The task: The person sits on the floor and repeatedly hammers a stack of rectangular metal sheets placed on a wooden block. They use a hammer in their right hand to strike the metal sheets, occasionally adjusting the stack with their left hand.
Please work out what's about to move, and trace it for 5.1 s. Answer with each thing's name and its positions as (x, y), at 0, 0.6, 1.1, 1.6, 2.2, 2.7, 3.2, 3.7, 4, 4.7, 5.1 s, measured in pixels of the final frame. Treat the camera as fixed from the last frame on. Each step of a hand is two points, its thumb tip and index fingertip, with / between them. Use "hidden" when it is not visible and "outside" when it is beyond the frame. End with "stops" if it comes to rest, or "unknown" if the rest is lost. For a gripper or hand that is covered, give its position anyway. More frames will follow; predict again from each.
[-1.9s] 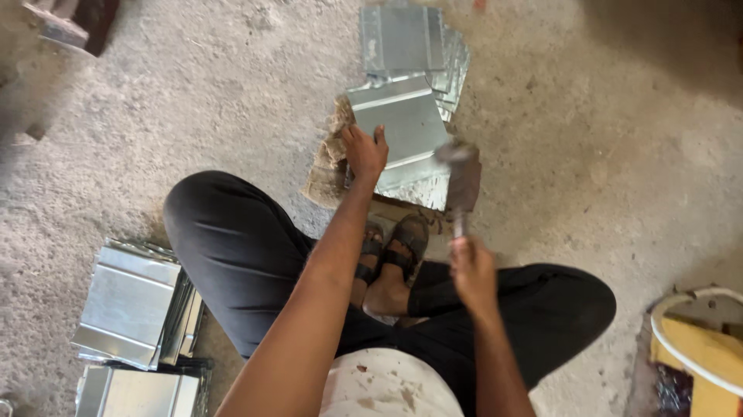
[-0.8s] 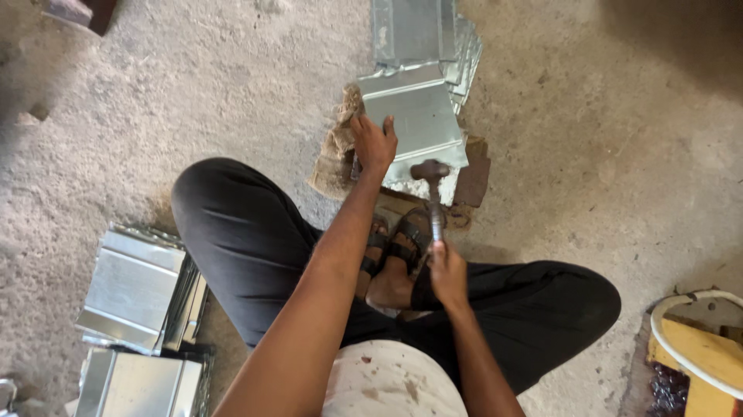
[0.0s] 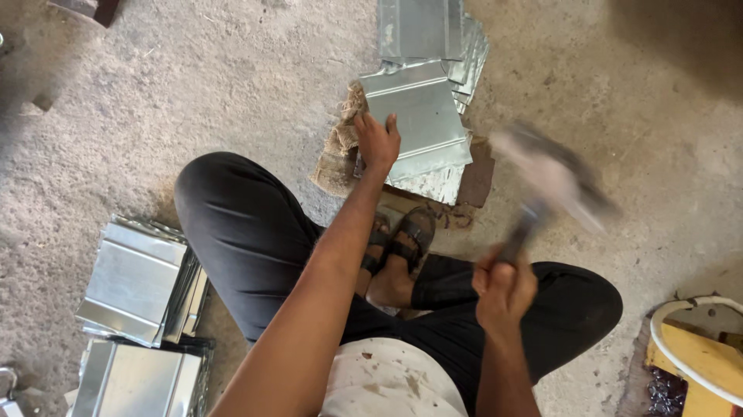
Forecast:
ball-peen hammer: (534, 214) (505, 204) (498, 179) (481, 213) (474, 211) (473, 212) (473, 213) (473, 212) (474, 210) (485, 213) (446, 208)
grooved rectangular metal sheet: (414, 120) (411, 115) (399, 105) (378, 117) (395, 153) (404, 166) (386, 152) (393, 121) (395, 118) (396, 122) (401, 122)
left hand: (395, 115)/(374, 118) (390, 110)/(372, 116) (379, 101)/(352, 97) (357, 114)/(332, 108) (415, 122)/(402, 100) (372, 148)/(344, 141) (343, 174)/(326, 176) (315, 125)/(314, 145) (382, 148)/(354, 149) (389, 124)/(355, 115) (392, 126)/(363, 118)
right hand: (501, 268)/(484, 259) (495, 252)/(481, 253) (474, 219)/(464, 226) (468, 228)/(461, 237) (461, 223)/(457, 236) (461, 226)/(454, 237) (458, 225)/(453, 233) (454, 225)/(455, 233) (456, 224)/(452, 234) (468, 235)/(465, 240) (444, 235)/(436, 247)

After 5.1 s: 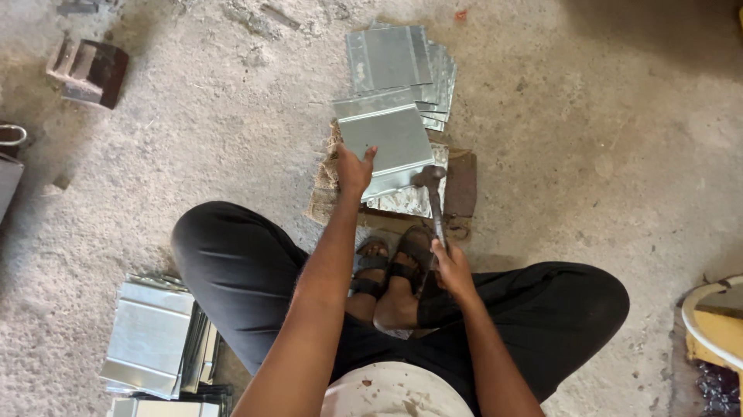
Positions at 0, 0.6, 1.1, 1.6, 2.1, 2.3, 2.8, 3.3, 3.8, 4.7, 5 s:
ball-peen hammer: (437, 214) (584, 205) (507, 182) (459, 203) (545, 218) (473, 205) (487, 215) (701, 310) (644, 173) (486, 231) (556, 179)
left hand: (374, 147)/(348, 145) (372, 152)/(351, 154) (371, 149)/(347, 147) (370, 150)/(348, 150) (375, 151)/(351, 153) (377, 151)/(351, 150) (377, 154)/(354, 156) (381, 155)/(358, 156) stops
right hand: (438, 241)/(434, 254) (543, 248)/(521, 241) (508, 224)/(493, 238) (472, 227)/(468, 242) (498, 243)/(491, 241) (482, 234)/(473, 247) (482, 242)/(473, 257) (641, 306)/(604, 274) (598, 238)/(566, 246) (454, 252)/(456, 260) (538, 244)/(522, 257)

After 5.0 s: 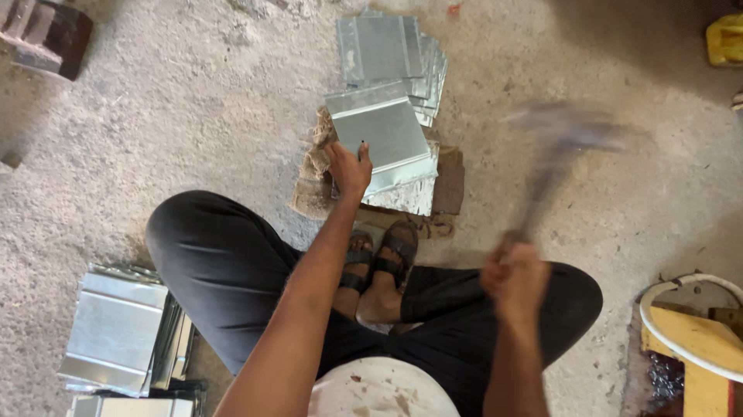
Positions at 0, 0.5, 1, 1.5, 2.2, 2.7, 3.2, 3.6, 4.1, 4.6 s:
ball-peen hammer: (543, 185) (439, 208) (414, 222) (535, 224) (485, 237) (620, 276) (533, 203) (416, 216) (532, 272) (535, 255)
right hand: (524, 247)/(507, 259) (449, 243)/(442, 256) (434, 251)/(430, 261) (481, 254)/(476, 253) (450, 262)/(448, 268) (532, 285)/(511, 262) (506, 265)/(480, 261) (428, 249)/(425, 262) (477, 276)/(460, 263) (490, 283)/(469, 270)

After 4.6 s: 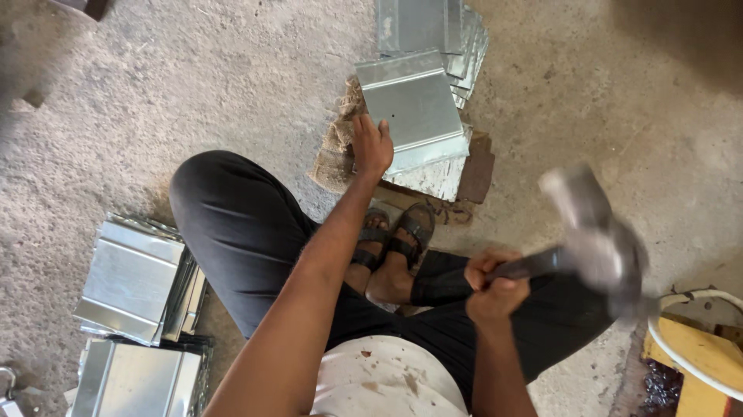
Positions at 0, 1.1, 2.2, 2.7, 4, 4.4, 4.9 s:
ball-peen hammer: (555, 259) (447, 198) (518, 203) (483, 212) (480, 159) (460, 163) (468, 150)
grooved rectangular metal sheet: (411, 111) (405, 113) (451, 145) (386, 144) (375, 165) (374, 154) (375, 147)
left hand: (385, 121)/(374, 122) (386, 124)/(366, 118) (448, 187)/(468, 157) (354, 151)/(330, 127) (352, 160)/(314, 150) (353, 151)/(316, 144) (351, 146)/(312, 138)
right hand: (504, 283)/(483, 267) (439, 233)/(441, 243) (496, 218)/(497, 222) (461, 227)/(460, 229) (470, 186)/(454, 199) (461, 184)/(451, 198) (462, 192)/(448, 212)

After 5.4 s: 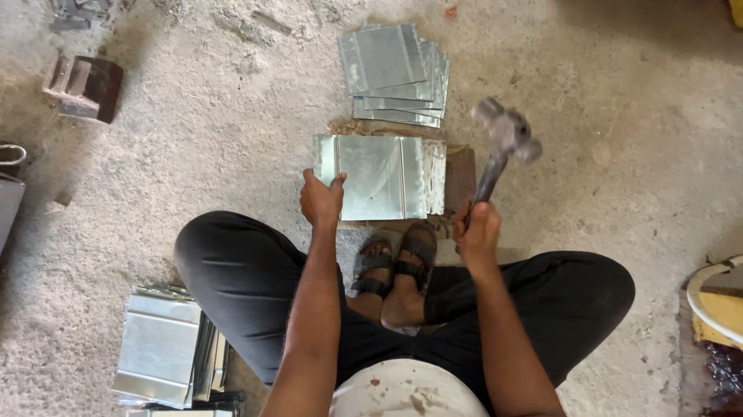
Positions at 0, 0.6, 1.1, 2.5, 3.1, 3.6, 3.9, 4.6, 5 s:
ball-peen hammer: (492, 171) (446, 188) (442, 181) (441, 191) (471, 189) (470, 209) (472, 205) (454, 215) (458, 195)
grooved rectangular metal sheet: (370, 177) (366, 175) (363, 172) (357, 173) (353, 167) (362, 144) (399, 142) (378, 141) (378, 135)
left hand: (344, 175)/(313, 175) (339, 172)/(311, 174) (336, 168)/(308, 171) (328, 165)/(301, 169) (326, 164)/(298, 168) (321, 160)/(309, 155) (384, 209)/(370, 208) (362, 155)/(334, 151) (365, 151)/(340, 147)
right hand: (477, 207)/(460, 227) (453, 207)/(450, 226) (457, 204)/(453, 221) (458, 216)/(454, 240) (478, 226)/(467, 245) (486, 225)/(467, 238) (476, 225)/(463, 237) (454, 247)/(455, 236) (468, 214)/(458, 225)

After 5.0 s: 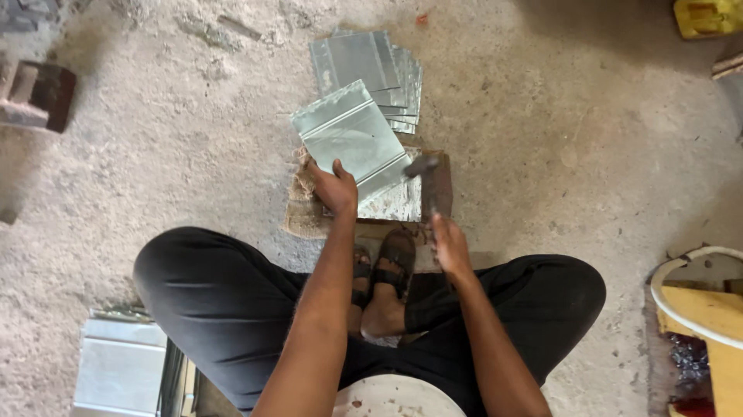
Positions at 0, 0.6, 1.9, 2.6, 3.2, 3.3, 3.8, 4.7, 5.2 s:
ball-peen hammer: (433, 203) (454, 185) (444, 187) (427, 198) (400, 196) (400, 207) (417, 199) (441, 213) (397, 213)
grooved rectangular metal sheet: (351, 144) (355, 143) (353, 135) (353, 135) (350, 134) (352, 131) (347, 143) (366, 176) (340, 155)
left hand: (337, 160)/(311, 157) (339, 156)/(316, 155) (339, 152)/(315, 150) (340, 153)/(321, 154) (333, 156)/(320, 156) (327, 149)/(314, 149) (323, 160)/(309, 158) (330, 171)/(294, 154) (313, 162)/(276, 159)
right hand: (444, 222)/(435, 233) (442, 207)/(443, 210) (438, 215)/(436, 226) (420, 224)/(421, 227) (408, 227)/(411, 229) (398, 232)/(402, 229) (422, 217)/(424, 222) (440, 229)/(437, 225) (407, 239)/(409, 251)

